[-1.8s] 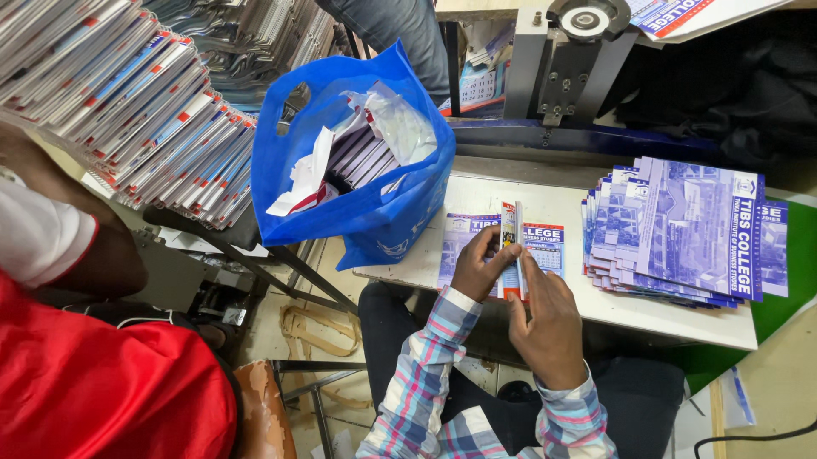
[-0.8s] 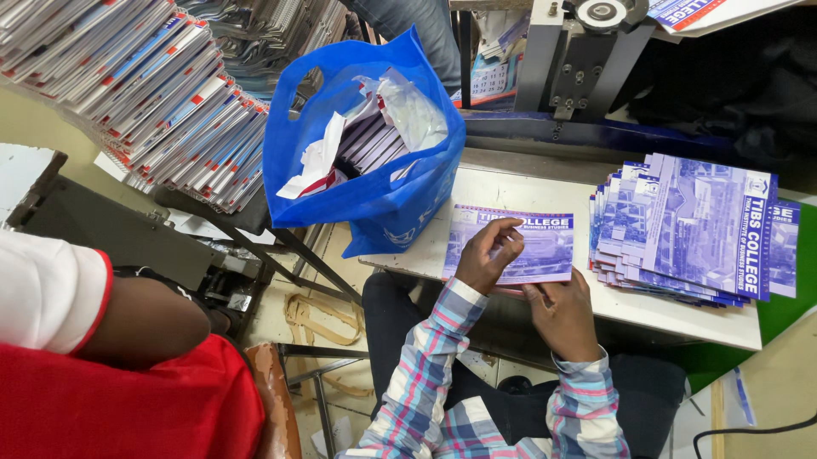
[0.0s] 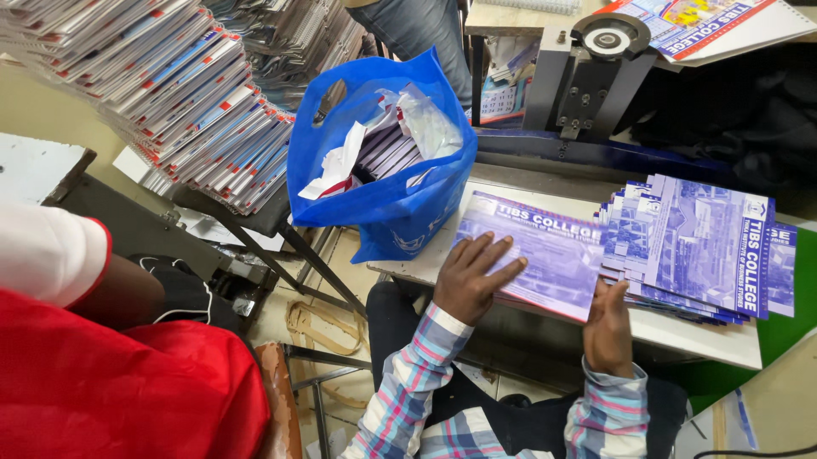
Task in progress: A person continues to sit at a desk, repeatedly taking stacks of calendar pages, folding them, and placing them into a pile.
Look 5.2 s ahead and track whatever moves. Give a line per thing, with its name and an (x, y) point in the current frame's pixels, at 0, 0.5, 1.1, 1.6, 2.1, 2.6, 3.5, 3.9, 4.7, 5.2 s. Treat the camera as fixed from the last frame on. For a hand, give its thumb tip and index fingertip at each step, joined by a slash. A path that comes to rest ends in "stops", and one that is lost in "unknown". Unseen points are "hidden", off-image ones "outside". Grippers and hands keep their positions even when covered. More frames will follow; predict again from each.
purple TIBS College calendar page set: (530, 254) (546, 267) (551, 267) (744, 235) (710, 235) stops
purple TIBS College calendar page set: (526, 268) (526, 268) (526, 268) (526, 268) (526, 268) (526, 268) (529, 236) (523, 236) (517, 230) (514, 232)
left hand: (505, 277)/(526, 268) (496, 266)/(494, 253) (502, 263)/(497, 253) (519, 250)/(518, 245) (519, 253)/(521, 248) (519, 254)/(521, 249) (539, 265)/(529, 250) (527, 255)/(527, 246) (515, 250)/(499, 217) (529, 260)/(520, 246)
right hand: (620, 292)/(571, 299) (602, 303)/(600, 287) (604, 304)/(601, 293) (809, 283)/outside (782, 272)/(797, 261) (652, 293)/(640, 288) (549, 296)/(562, 267) (506, 299)/(518, 266) (526, 298)/(543, 262) (513, 297)/(522, 267)

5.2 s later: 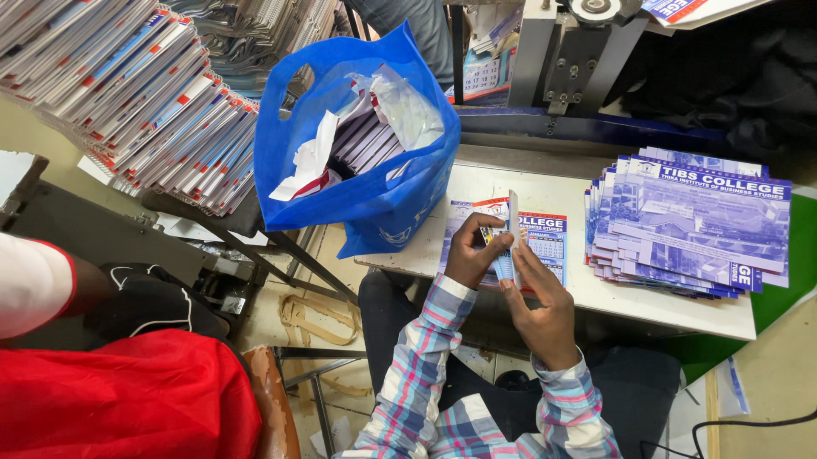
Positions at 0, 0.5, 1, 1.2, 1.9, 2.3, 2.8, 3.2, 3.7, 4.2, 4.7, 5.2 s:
purple TIBS College calendar page set: (500, 242) (500, 242) (502, 243) (502, 244) (505, 244) (497, 245) (504, 241) (499, 237) (509, 235) (522, 254) (530, 253) (730, 232)
left hand: (519, 248)/(509, 233) (512, 241)/(507, 232) (527, 247)/(517, 234) (525, 250)/(515, 234) (518, 249)/(512, 236) (516, 250)/(512, 237) (536, 279)/(528, 230) (502, 283)/(520, 252) (515, 273)/(532, 262) (475, 234)/(468, 219) (490, 249)/(481, 239) (503, 232)/(501, 223)
right hand: (504, 289)/(512, 257) (522, 287)/(528, 253) (529, 280)/(528, 266) (536, 279)/(532, 270) (542, 280)/(532, 272) (547, 283)/(584, 248) (528, 292)/(528, 279) (534, 292)/(532, 277) (617, 280)/(563, 246) (589, 276)/(585, 254) (582, 285)/(575, 284) (710, 285)/(730, 264)

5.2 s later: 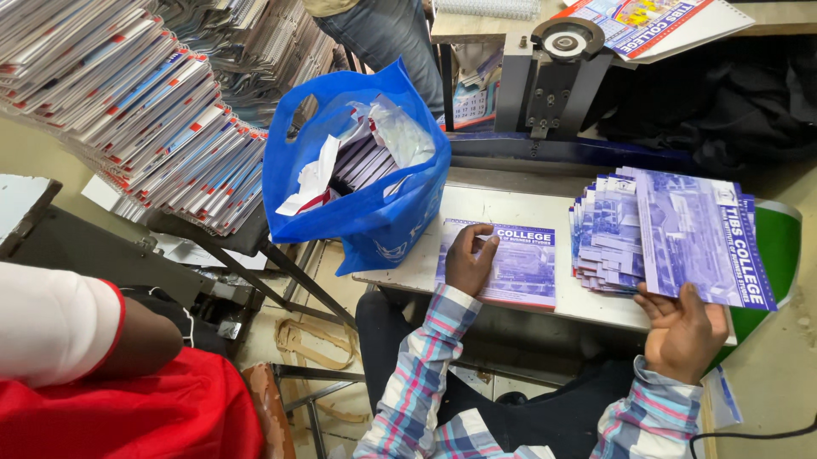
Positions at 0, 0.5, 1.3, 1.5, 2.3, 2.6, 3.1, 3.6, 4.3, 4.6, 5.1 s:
purple TIBS College calendar page set: (700, 238) (682, 223) (675, 229) stops
purple TIBS College calendar page set: (498, 264) (498, 264) (498, 264) (498, 264) (498, 264) (498, 264) (498, 264) (498, 242) (489, 228) (484, 223) (483, 218)
left hand: (494, 245)/(492, 237) (497, 252)/(498, 249) (500, 255)/(500, 249) (500, 254)/(502, 250) (499, 255)/(501, 251) (500, 255)/(502, 250) (503, 256)/(503, 250) (522, 265)/(512, 252) (511, 257)/(507, 248) (513, 260)/(506, 249) (495, 256)/(505, 237)
right hand: (686, 289)/(704, 270) (666, 263)/(677, 249) (584, 424)/(558, 388) outside/(479, 431) (707, 300)/(711, 292) (678, 309)/(688, 295) (611, 303)/(607, 296) (540, 296)/(556, 276) (497, 295)/(511, 262) (497, 296)/(510, 261) (526, 286)/(534, 259)

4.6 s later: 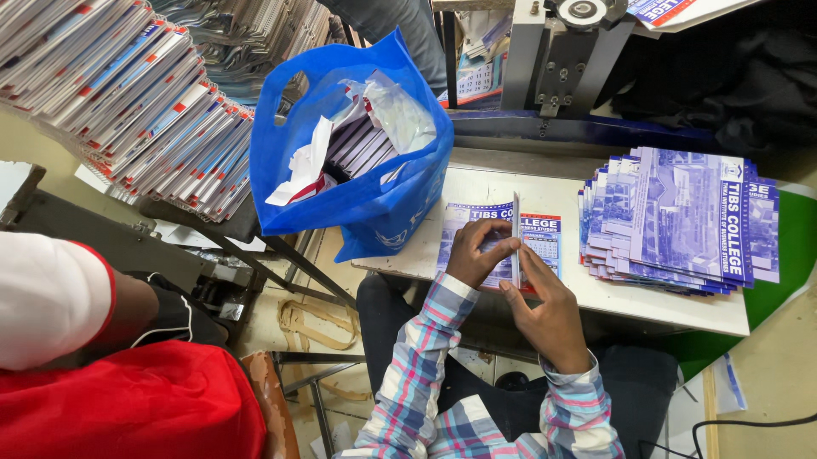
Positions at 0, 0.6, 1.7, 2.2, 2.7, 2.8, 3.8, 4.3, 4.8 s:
purple TIBS College calendar page set: (495, 246) (498, 242) (491, 245) (492, 245) (485, 244) (485, 245) (499, 236) (530, 242) (526, 262)
left hand: (520, 250)/(513, 237) (500, 246)/(512, 225) (513, 246)/(509, 239) (511, 244)/(508, 240) (506, 242)/(504, 241) (507, 243)/(505, 240) (502, 269)/(525, 254) (484, 263)/(443, 222) (481, 270)/(479, 266)
right hand: (503, 289)/(517, 251) (533, 279)/(542, 249) (510, 281)/(514, 245) (507, 284)/(521, 247) (537, 280)/(553, 254) (531, 289)/(524, 280) (555, 280)/(528, 285) (592, 286)/(586, 271) (581, 287)/(571, 289)

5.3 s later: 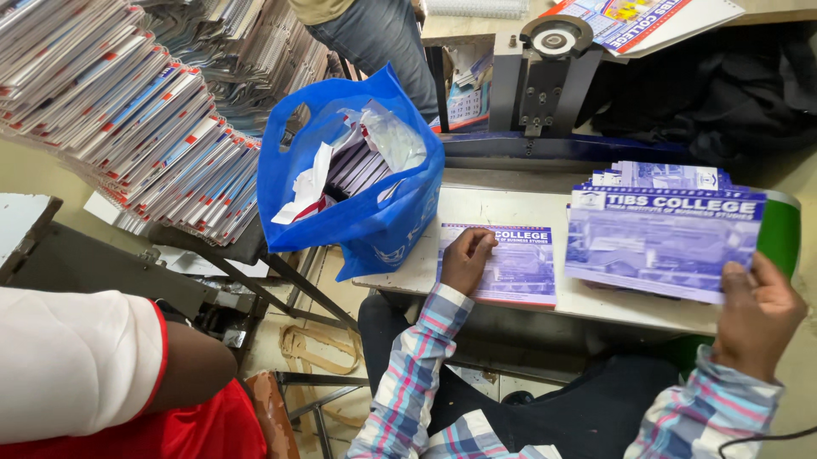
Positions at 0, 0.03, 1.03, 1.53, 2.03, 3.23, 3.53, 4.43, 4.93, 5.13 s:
purple TIBS College calendar page set: (664, 242) (672, 237) (674, 214) stops
purple TIBS College calendar page set: (497, 264) (497, 264) (497, 264) (499, 246) (493, 247) (493, 238) (489, 239) (478, 237) stops
left hand: (491, 242)/(494, 243) (492, 242)/(494, 243) (501, 254)/(501, 249) (520, 263)/(506, 245) (522, 255)/(497, 256) (517, 257)/(502, 248) (506, 256)/(502, 245) (507, 254)/(504, 252) (514, 260)/(506, 251) (512, 259)/(506, 251)
right hand: (725, 271)/(733, 251) (740, 265)/(746, 247) (547, 299)/(559, 282) (530, 299)/(528, 274) (533, 299)/(550, 279) (502, 312)/(531, 266) (494, 316)/(522, 263) (504, 310)/(537, 264) (500, 299)/(517, 268) (498, 301)/(513, 271)

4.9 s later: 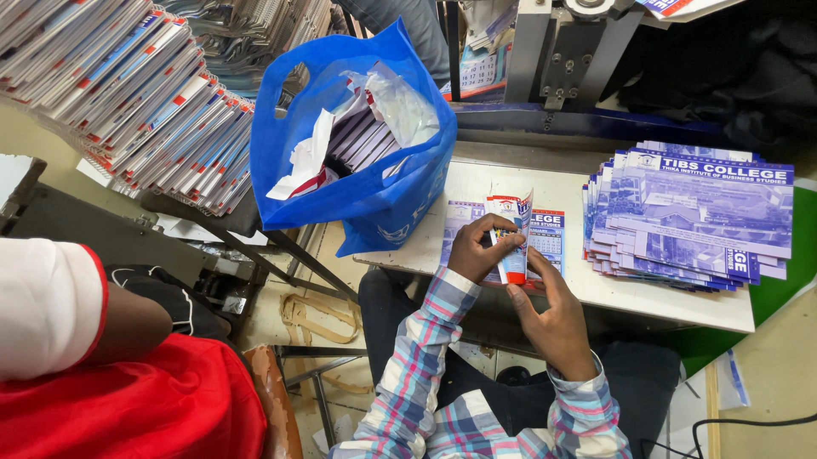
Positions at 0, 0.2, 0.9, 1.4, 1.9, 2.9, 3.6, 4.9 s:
purple TIBS College calendar page set: (495, 240) (496, 241) (494, 242) (505, 238) (505, 236) (530, 269) (716, 221) (691, 209)
purple TIBS College calendar page set: hidden hidden (516, 283) (516, 283) (516, 283) (516, 283) (516, 283) (500, 251)
left hand: (526, 247)/(518, 238) (524, 247)/(518, 237) (517, 245)/(518, 235) (521, 291)/(518, 239) (491, 277)/(511, 264) (484, 269)/(484, 264) (503, 243)/(505, 236) (525, 247)/(502, 245)
right hand: (510, 291)/(529, 257) (507, 293)/(525, 260) (555, 287)/(555, 269) (534, 293)/(526, 290) (573, 278)/(541, 284) (578, 293)/(564, 278) (692, 275)/(728, 249) (505, 302)/(500, 284)

